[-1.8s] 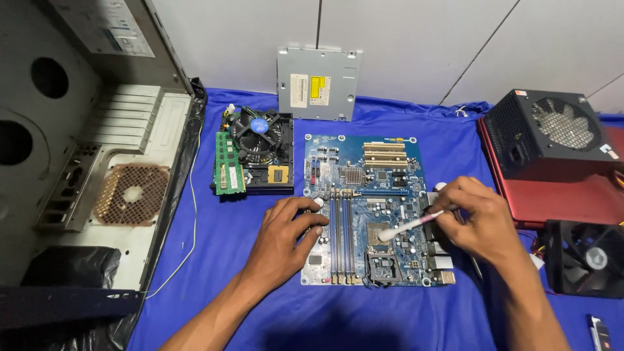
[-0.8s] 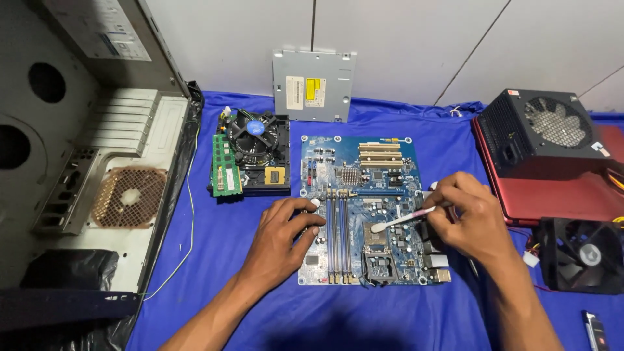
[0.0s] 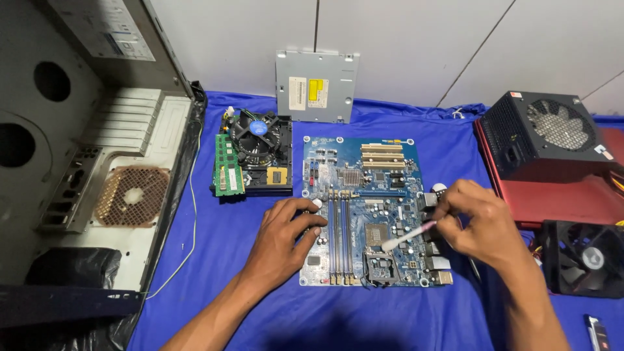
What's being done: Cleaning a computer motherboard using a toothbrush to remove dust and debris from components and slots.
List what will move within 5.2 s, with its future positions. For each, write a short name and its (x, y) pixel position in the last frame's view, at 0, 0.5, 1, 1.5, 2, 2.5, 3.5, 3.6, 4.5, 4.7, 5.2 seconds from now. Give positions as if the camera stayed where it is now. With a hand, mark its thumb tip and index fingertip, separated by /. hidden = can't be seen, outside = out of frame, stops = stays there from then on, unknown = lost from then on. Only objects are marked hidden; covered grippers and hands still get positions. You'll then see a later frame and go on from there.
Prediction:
white and pink toothbrush: (421, 229) (375, 212) (380, 205) (378, 239) (380, 234) (388, 242) (325, 214) (313, 207) (304, 267) (299, 265) (316, 268)
left hand: (317, 231)/(325, 224) (318, 231)/(324, 226) (319, 231)/(323, 227) (318, 231)/(323, 227) (317, 231)/(325, 224) (317, 230)/(324, 224) (328, 219)/(326, 212) (318, 210)/(316, 202) (302, 271)/(301, 263) (295, 268)/(295, 261) (313, 274)/(312, 265)
right hand: (447, 215)/(440, 219) (397, 216)/(392, 212) (404, 218)/(397, 208) (402, 238)/(399, 237) (406, 234)/(400, 231) (419, 240)/(414, 241) (373, 244)/(377, 229) (415, 204)/(417, 192) (419, 193)/(425, 172) (419, 192)/(424, 174) (417, 193)/(415, 182)

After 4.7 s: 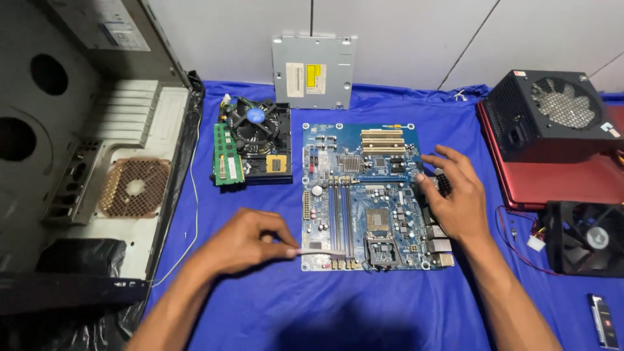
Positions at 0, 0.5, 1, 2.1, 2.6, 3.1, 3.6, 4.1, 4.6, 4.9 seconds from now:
white and pink toothbrush: (298, 252) (315, 254) (296, 250) (300, 250) (307, 244) (300, 243) (300, 208) (301, 200) (308, 203) (312, 205)
left hand: (295, 254)/(295, 248) (312, 260)/(311, 251) (292, 253)/(294, 249) (296, 256)/(297, 247) (303, 253)/(304, 246) (294, 250)/(295, 244) (296, 217)/(298, 211) (297, 208)/(299, 203) (305, 210)/(306, 203) (312, 212)/(313, 206)
right hand: (418, 177)/(423, 158) (416, 177)/(414, 166) (420, 179)/(416, 170) (419, 177)/(416, 171) (418, 176)/(415, 170) (418, 176)/(414, 170) (418, 176)/(415, 170) (418, 177)/(415, 172) (398, 188)/(394, 173) (382, 203)/(379, 176)

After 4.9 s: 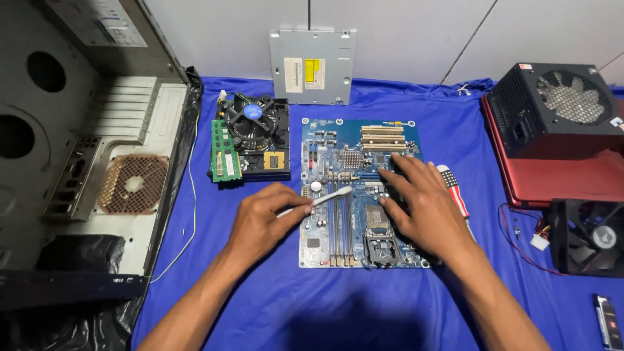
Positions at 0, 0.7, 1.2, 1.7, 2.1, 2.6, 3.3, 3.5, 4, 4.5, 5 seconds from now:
white and pink toothbrush: (311, 203) (316, 245) (315, 249) (292, 247) (287, 246) (302, 249) (308, 220) (298, 192) (311, 194) (314, 238) (294, 192)
left hand: (310, 210)/(311, 203) (310, 252)/(311, 247) (308, 254)/(309, 248) (285, 251)/(285, 246) (280, 251)/(281, 245) (297, 255)/(299, 246) (306, 231)/(306, 225) (294, 202)/(297, 198) (308, 201)/(309, 199) (308, 246)/(309, 242) (288, 198)/(291, 195)

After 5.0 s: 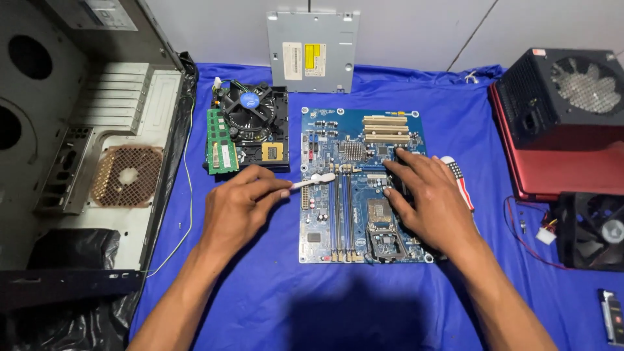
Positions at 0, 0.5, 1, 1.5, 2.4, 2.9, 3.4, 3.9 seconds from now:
white and pink toothbrush: (293, 185) (297, 203) (296, 239) (316, 242) (306, 183) (310, 196) (308, 239) (291, 239)
left hand: (287, 192)/(290, 188) (290, 207)/(293, 204) (289, 241)/(292, 238) (310, 245)/(312, 242) (302, 192)/(303, 188) (307, 203)/(309, 198) (303, 241)/(307, 236) (285, 240)/(288, 237)

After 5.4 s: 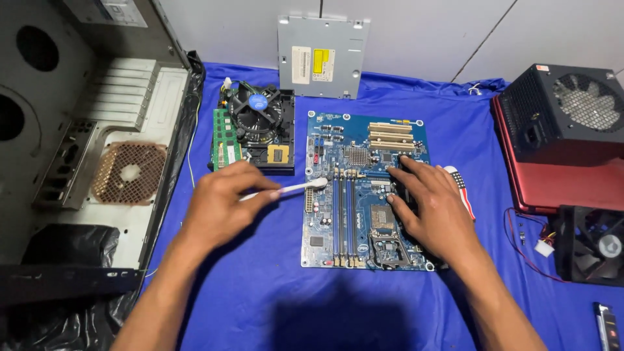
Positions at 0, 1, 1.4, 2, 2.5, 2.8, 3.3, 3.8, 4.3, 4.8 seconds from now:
white and pink toothbrush: (283, 190) (274, 210) (276, 210) (327, 196) (397, 166) (397, 165) (398, 157) (393, 166) (401, 168) (416, 158)
left hand: (278, 196)/(278, 192) (266, 215)/(266, 210) (270, 217)/(270, 211) (328, 212)/(337, 195) (334, 237)/(337, 197) stops
right hand: (389, 197)/(389, 171) (390, 196)/(389, 170) (391, 198)/(390, 171) (356, 219)/(352, 203) (413, 180)/(409, 170) (420, 177)/(410, 169) (425, 167)/(412, 160) (417, 172)/(411, 168) (425, 169)/(421, 168) (437, 177)/(429, 163)

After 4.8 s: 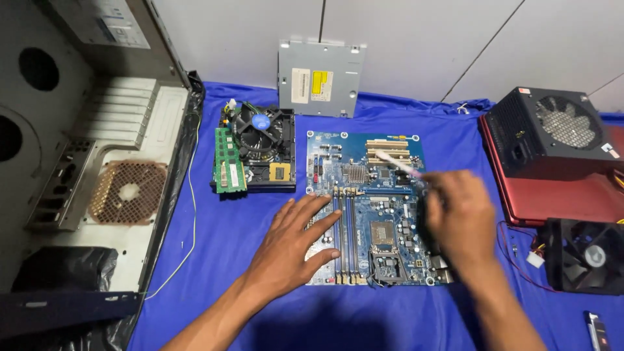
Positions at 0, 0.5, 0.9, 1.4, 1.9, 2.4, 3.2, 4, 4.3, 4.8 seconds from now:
white and pink toothbrush: (413, 174) (407, 187) (395, 184) (385, 176) (388, 174) (401, 183) (372, 203) (382, 192) (392, 175) (395, 176)
right hand: (434, 192)/(427, 179) (401, 215)/(411, 196) (393, 209)/(394, 180) (381, 203)/(383, 170) (384, 200)/(381, 174) (401, 208)/(398, 181) (374, 229)/(370, 199) (400, 220)/(381, 195) (415, 188)/(394, 172) (405, 181)/(398, 173)

